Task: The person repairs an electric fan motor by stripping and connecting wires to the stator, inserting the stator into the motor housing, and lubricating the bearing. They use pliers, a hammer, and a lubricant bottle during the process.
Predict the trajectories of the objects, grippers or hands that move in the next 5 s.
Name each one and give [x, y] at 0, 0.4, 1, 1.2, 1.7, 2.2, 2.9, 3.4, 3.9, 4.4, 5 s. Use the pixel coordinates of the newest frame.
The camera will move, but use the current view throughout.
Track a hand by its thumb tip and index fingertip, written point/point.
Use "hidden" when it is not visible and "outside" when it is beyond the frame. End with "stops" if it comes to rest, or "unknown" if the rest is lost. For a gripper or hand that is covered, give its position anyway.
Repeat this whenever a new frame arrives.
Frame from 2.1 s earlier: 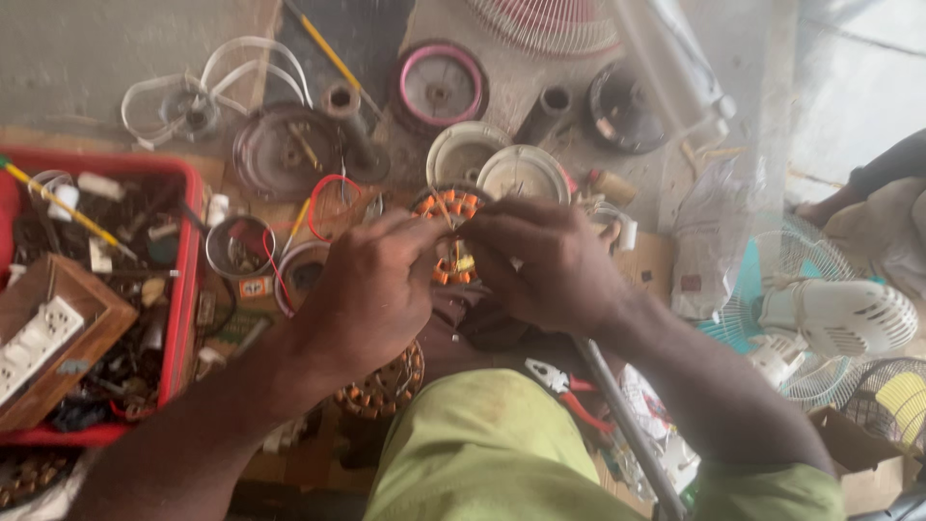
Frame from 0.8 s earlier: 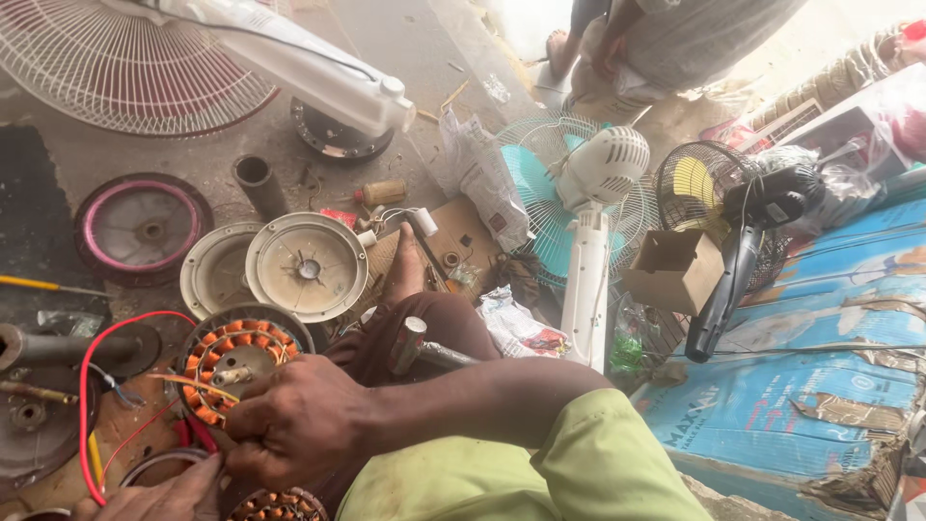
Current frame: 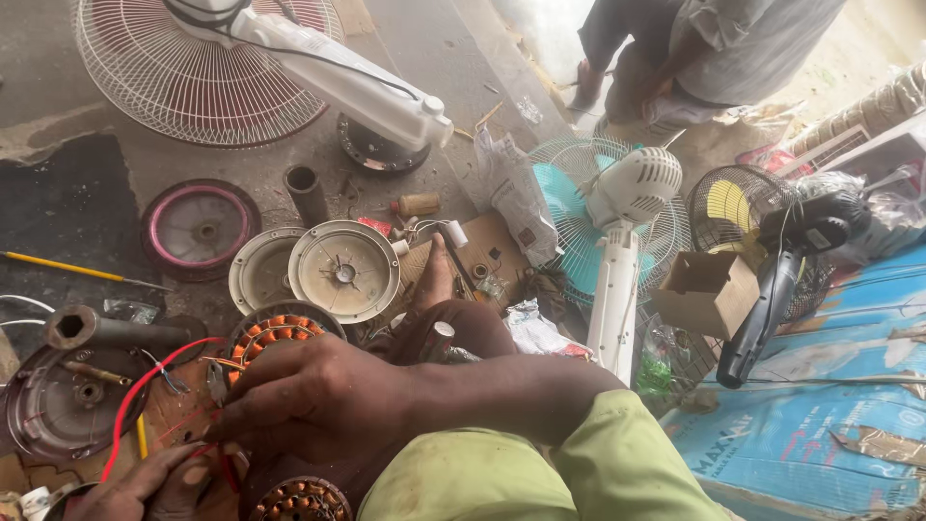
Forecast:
red insulated wire: [133, 391] [124, 432] [197, 415] [186, 417] [167, 424] [58, 449] [76, 397] [83, 389] [97, 378] [118, 389] [146, 441]
yellow and black stator lead wires: hidden hidden [228, 358] [226, 359] [224, 361] [282, 406] [332, 397] [330, 399] [325, 412] stops
left hand: [205, 455]/[210, 421] [179, 439]/[159, 417] [253, 442]/[248, 426] [251, 445]/[251, 426] [249, 453]/[242, 437] [47, 507]/[27, 494] [249, 356]/[247, 358] [254, 357]/[256, 353] [261, 365]/[258, 360] [261, 358]/[251, 364] [263, 369]/[253, 395]
right hand: [249, 478]/[224, 439] [245, 400]/[249, 386] [281, 362]/[269, 369] [289, 370]/[262, 378] [279, 365]/[253, 371] [300, 451]/[288, 376] [371, 403]/[358, 395] [363, 403]/[350, 397] [357, 432]/[346, 426] stops

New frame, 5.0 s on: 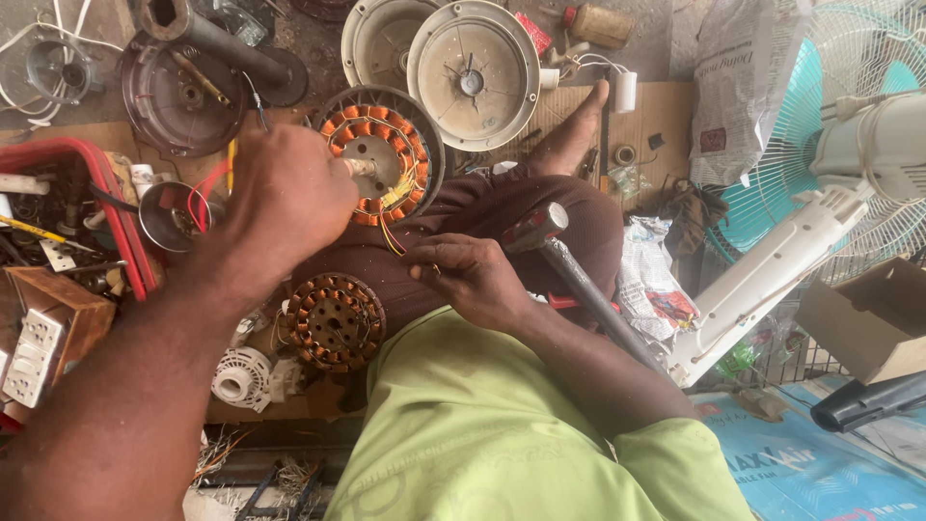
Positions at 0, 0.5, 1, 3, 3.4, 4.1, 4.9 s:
red insulated wire: [203, 185] [311, 294] [205, 176] [250, 110] [223, 122] [214, 119] [195, 116]
yellow and black stator lead wires: [391, 239] [392, 243] [384, 239] [351, 234] [348, 230] [355, 228] [355, 208]
yellow-handled screwdriver: hidden hidden hidden [677, 178] [472, 202] [407, 202] [455, 104]
left hand: [338, 163]/[320, 186] [343, 158]/[343, 182] [327, 178]/[316, 182] [274, 192]/[263, 194] [331, 189]/[318, 165] [333, 177]/[328, 164] [328, 167]/[331, 160]
right hand: [414, 275]/[406, 257] [410, 282]/[400, 265] [456, 252]/[415, 220] [670, 165]/[675, 144] [473, 213]/[464, 189] [411, 215]/[412, 192] [451, 133]/[443, 98]

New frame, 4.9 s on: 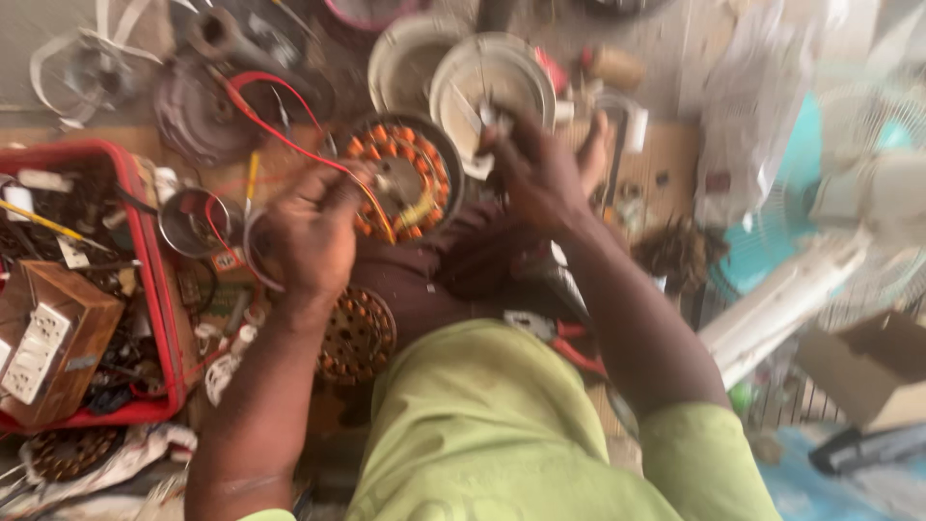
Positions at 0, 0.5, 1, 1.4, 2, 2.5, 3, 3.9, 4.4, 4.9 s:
red insulated wire: [253, 116] [272, 90] [300, 104] [257, 127] [255, 75] [246, 96] [257, 113] [276, 144] [276, 144] [294, 145]
yellow and black stator lead wires: [380, 214] [369, 218] [365, 222] [361, 224] [361, 231] [348, 214] [371, 211] [421, 205] [429, 211] [433, 220]
yellow-handled screwdriver: [480, 126] [382, 139] [351, 130] [327, 130] [319, 169] [312, 149] [326, 168] [468, 181] [488, 211] [480, 239]
left hand: [359, 174]/[363, 168] [340, 146]/[353, 144] [391, 190]/[393, 193] [372, 176]/[374, 175] [364, 170]/[365, 165] [354, 167]/[357, 157] [334, 199]/[343, 175] [388, 225]/[393, 195] [420, 216]/[407, 190] [430, 240]/[427, 230]
right hand: [475, 152]/[469, 119] [374, 172]/[369, 156] [350, 178]/[343, 156] [333, 177]/[312, 157] [339, 195]/[325, 181] [325, 177]/[316, 157] [349, 176]/[337, 160] [439, 208]/[435, 191] [476, 234]/[475, 223] [466, 249]/[455, 239]

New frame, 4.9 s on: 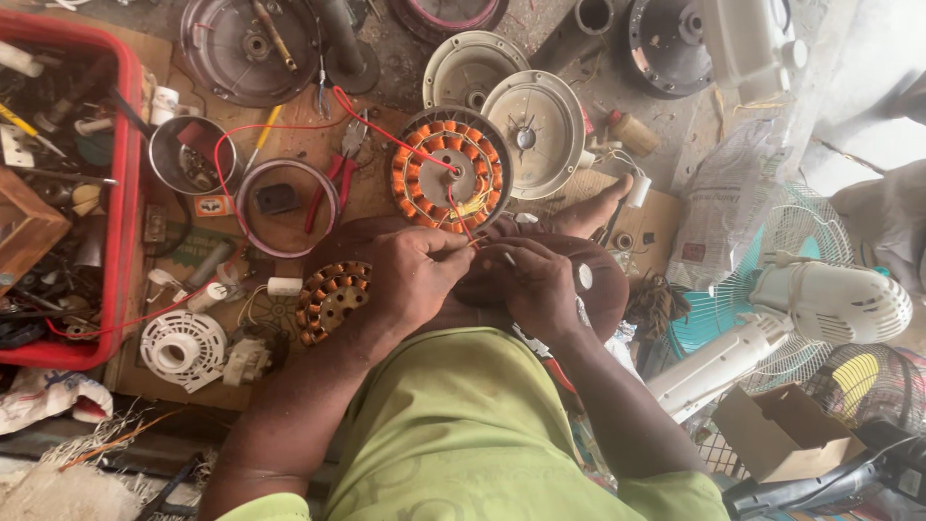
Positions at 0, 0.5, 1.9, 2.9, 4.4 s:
red insulated wire: [369, 124] [373, 123] [356, 136] [339, 131] [342, 144]
yellow-handled screwdriver: [509, 260] [513, 249] [484, 253] [479, 272] [497, 245]
right hand: [493, 267]/[486, 254] [492, 254]/[492, 229] [477, 256]/[488, 244] [477, 276]/[474, 250] [482, 254]/[478, 259]

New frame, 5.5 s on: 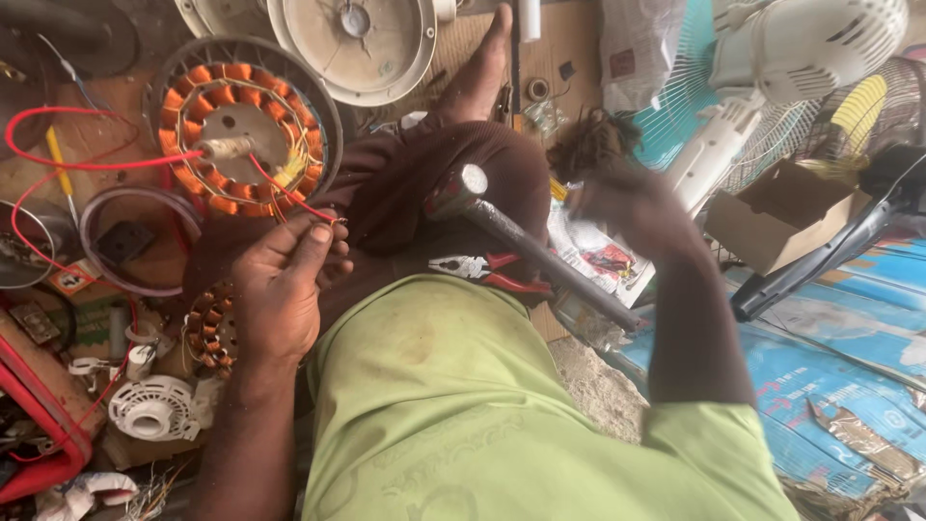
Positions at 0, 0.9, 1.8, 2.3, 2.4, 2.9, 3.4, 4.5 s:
red insulated wire: [65, 164] hidden [138, 129] [131, 125] [127, 132] [145, 117] [121, 150] [105, 187]
yellow and black stator lead wires: [278, 210] hidden [289, 184] [290, 183] [289, 186] [291, 200] hidden [323, 157]
red-handled combination pliers: [485, 269] [521, 284] [441, 191] [427, 192] [431, 202] [493, 250] [490, 259] [490, 259]
left hand: [321, 234]/[330, 221] [339, 207]/[347, 200] [338, 200]/[352, 208] [339, 203]/[352, 208] [336, 207]/[351, 208] [325, 230]/[330, 201] [303, 227]/[303, 208] [226, 147]/[206, 115]
right hand: [574, 193]/[567, 198] [572, 307]/[547, 306] [464, 222]/[449, 199] [463, 213]/[443, 201] [465, 231]/[458, 221] [532, 281]/[509, 268] [297, 223]/[304, 187] [364, 149]/[359, 128]

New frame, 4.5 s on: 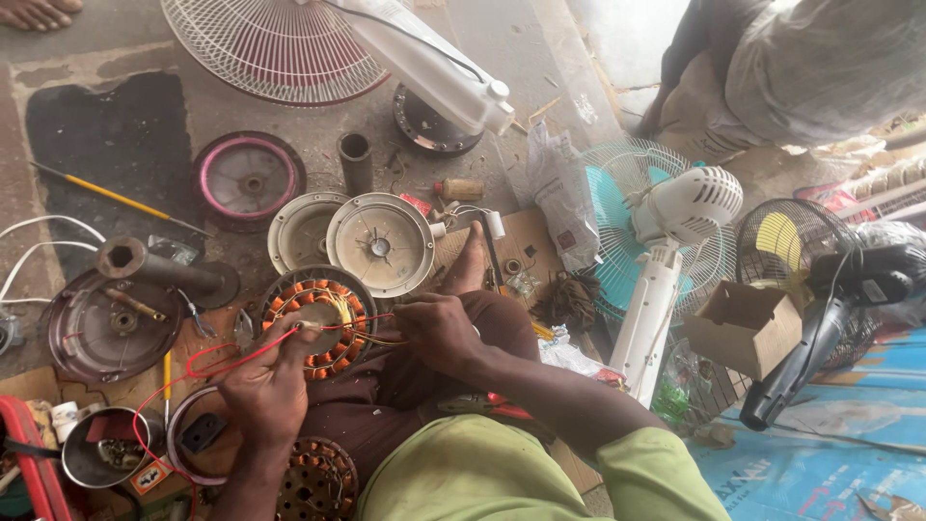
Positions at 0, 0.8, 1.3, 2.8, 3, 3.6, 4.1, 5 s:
red insulated wire: [231, 363] [226, 343] [216, 329] [204, 329] [203, 316] [182, 318] [195, 342] [194, 382]
yellow and black stator lead wires: [369, 330] [368, 327] [367, 325] hidden hidden [354, 306] hidden hidden
left hand: [309, 327]/[298, 309] [300, 313]/[296, 305] [314, 306]/[307, 297] [302, 307]/[296, 298] [306, 302]/[300, 296] [292, 298]/[284, 293] [309, 306]/[304, 297] [320, 306]/[307, 302]
right hand: [397, 320]/[393, 306] [396, 328]/[387, 325] [376, 312]/[375, 309] [347, 312]/[348, 309] [343, 318]/[341, 315] [348, 315]/[352, 309] [346, 314]/[349, 307] [335, 315]/[329, 308]

